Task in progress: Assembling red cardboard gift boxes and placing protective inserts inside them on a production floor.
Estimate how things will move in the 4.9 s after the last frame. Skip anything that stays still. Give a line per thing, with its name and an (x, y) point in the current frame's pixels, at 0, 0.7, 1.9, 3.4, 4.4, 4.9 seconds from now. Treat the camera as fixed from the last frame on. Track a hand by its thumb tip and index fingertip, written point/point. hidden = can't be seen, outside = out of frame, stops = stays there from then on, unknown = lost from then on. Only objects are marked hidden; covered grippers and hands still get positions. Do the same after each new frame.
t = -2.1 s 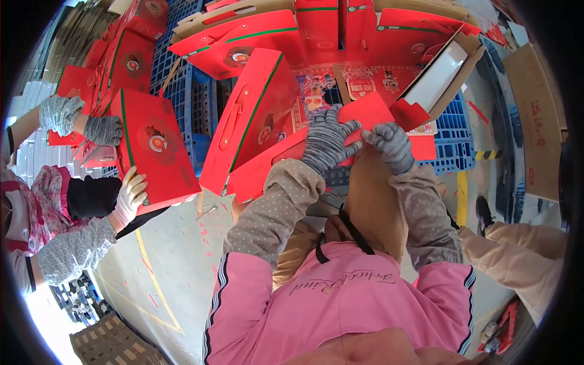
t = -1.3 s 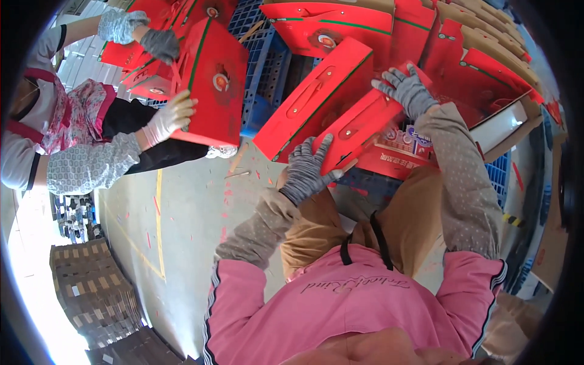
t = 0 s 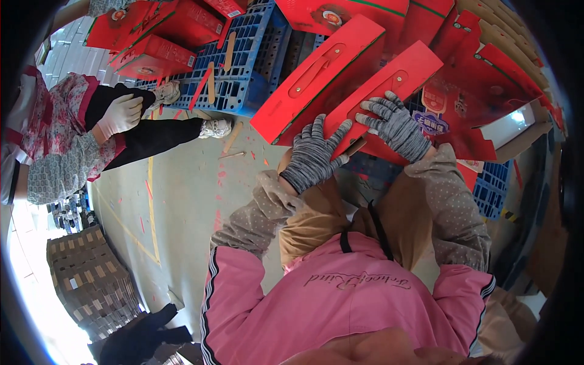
red cardboard gift box: (378, 99) (380, 101) (382, 100) (374, 82) (397, 62) (397, 62)
red cardboard gift box: (502, 130) (502, 130) (502, 130) (502, 130) (439, 147) (461, 142)
left hand: (347, 159)/(346, 123) (346, 164)/(348, 126) (348, 159)/(349, 136) (349, 150)/(348, 126) (430, 153)/(450, 135) (458, 120)/(465, 121)
right hand: (375, 132)/(360, 117) (375, 134)/(357, 119) (357, 148)/(362, 144) (361, 138)/(357, 112) (372, 223)/(376, 218) (447, 231)/(450, 230)

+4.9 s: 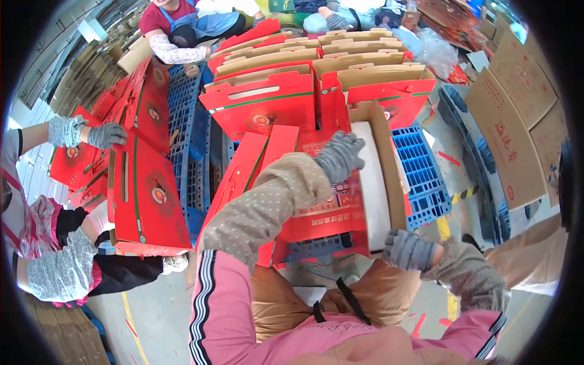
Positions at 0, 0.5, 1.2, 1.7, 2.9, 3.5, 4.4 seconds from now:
red cardboard gift box: (370, 182) (381, 197) (359, 201) (360, 201) (355, 202) (352, 210) (356, 204)
left hand: (347, 170)/(355, 166) (381, 216)/(374, 210) (309, 211)/(300, 196) (319, 213)/(316, 208) (299, 194)/(276, 175) (297, 195)/(301, 188) (292, 200)/(294, 194)
right hand: (394, 255)/(396, 252) (444, 204)/(445, 198) (429, 214)/(422, 201) (412, 214)/(406, 204) (417, 199)/(427, 183) (426, 193)/(428, 186) (414, 186)/(418, 182)

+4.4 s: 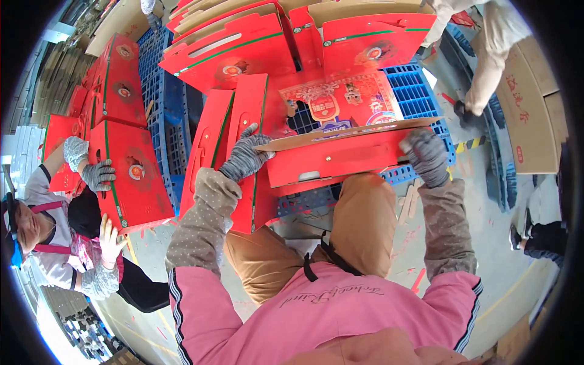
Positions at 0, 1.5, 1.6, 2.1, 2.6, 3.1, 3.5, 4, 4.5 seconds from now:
red cardboard gift box: (345, 155) (355, 155) (356, 156) (355, 154) (355, 154) (355, 155) (354, 154) (357, 154) (351, 151)
left hand: (272, 157)/(273, 149) (319, 186)/(327, 146) (320, 185)/(327, 146) (321, 183)/(329, 146) (321, 179)/(332, 145) (322, 180)/(332, 146) (321, 177)/(332, 149) (336, 182)/(348, 159) (385, 169)/(402, 153)
right hand: (411, 142)/(416, 138) (397, 175)/(384, 142) (395, 170)/(385, 141) (398, 168)/(386, 141) (398, 168)/(389, 144) (402, 164)/(390, 143) (402, 162)/(390, 143) (396, 168)/(387, 145) (404, 196)/(417, 173)

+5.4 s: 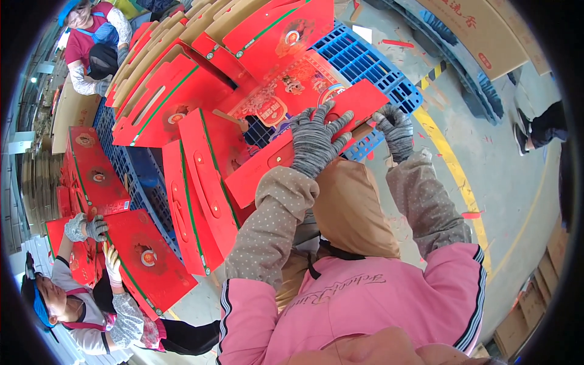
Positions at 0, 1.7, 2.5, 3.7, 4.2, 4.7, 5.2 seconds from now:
red cardboard gift box: (306, 143) (302, 144) (302, 134) (299, 149) (302, 138) (292, 132) (279, 133)
left hand: (346, 139)/(347, 115) (349, 140)/(349, 117) (330, 126)/(326, 110) (299, 191)/(289, 167) (309, 182)/(295, 162) (308, 174)/(292, 153) (304, 173)/(280, 156)
right hand: (375, 116)/(376, 114) (363, 125)/(369, 123) (352, 86)/(348, 85) (306, 175)/(311, 172) (317, 160)/(319, 158) (310, 152)/(306, 147) (293, 142)/(290, 143)

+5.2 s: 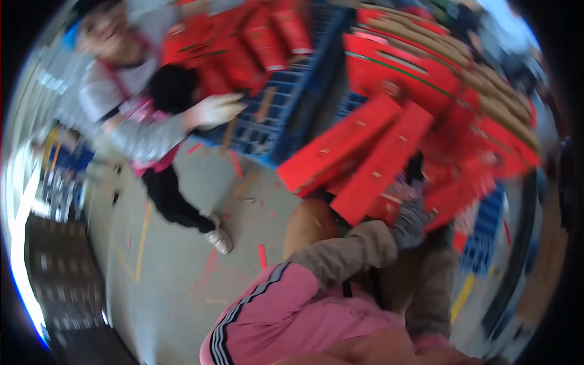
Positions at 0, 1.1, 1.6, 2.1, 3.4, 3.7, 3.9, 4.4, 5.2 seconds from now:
red cardboard gift box: (447, 201) (413, 181) (421, 180) (425, 182) stops
red cardboard gift box: (493, 151) (493, 151) (499, 157) (491, 152) (473, 213) (474, 215) (464, 211) (463, 215) (459, 208)
left hand: (424, 234)/(431, 210) (389, 258)/(397, 245) (385, 252)/(398, 236) (389, 227)/(407, 201) (411, 228)/(410, 210) (436, 237)/(434, 217) (440, 228)/(436, 215) (432, 232)/(432, 209) (426, 207)/(409, 195)
right hand: (434, 211)/(428, 207) (468, 166)/(472, 148) (479, 125)/(484, 119) (475, 137)/(476, 128) (438, 233)/(438, 230) (529, 214)/(528, 209) (514, 214)/(505, 206) (499, 235)/(498, 217) (502, 211)/(508, 199)

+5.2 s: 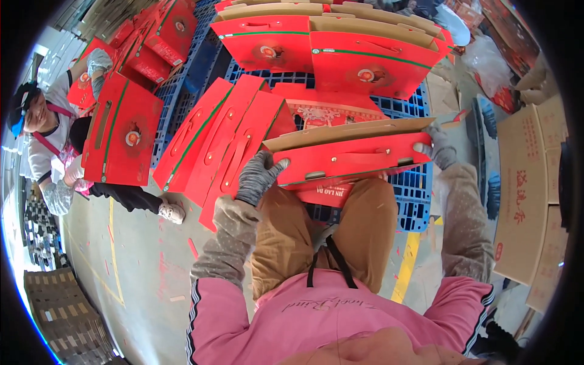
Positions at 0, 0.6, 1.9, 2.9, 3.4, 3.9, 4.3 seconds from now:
red cardboard gift box: (349, 157) (353, 160) (355, 176) (358, 174) (359, 168) (355, 156) (359, 155)
left hand: (286, 165)/(270, 158) (298, 159)/(301, 147) (289, 190)/(304, 178) (289, 180)/(319, 164) (292, 211)/(323, 174) (319, 177)/(328, 150) (326, 180)/(331, 148)
right hand: (414, 147)/(422, 131) (352, 173)/(343, 149) (431, 166)/(426, 158) (444, 188)/(427, 162) (417, 190)/(400, 151) (405, 163)/(397, 143) (403, 173)/(389, 143)

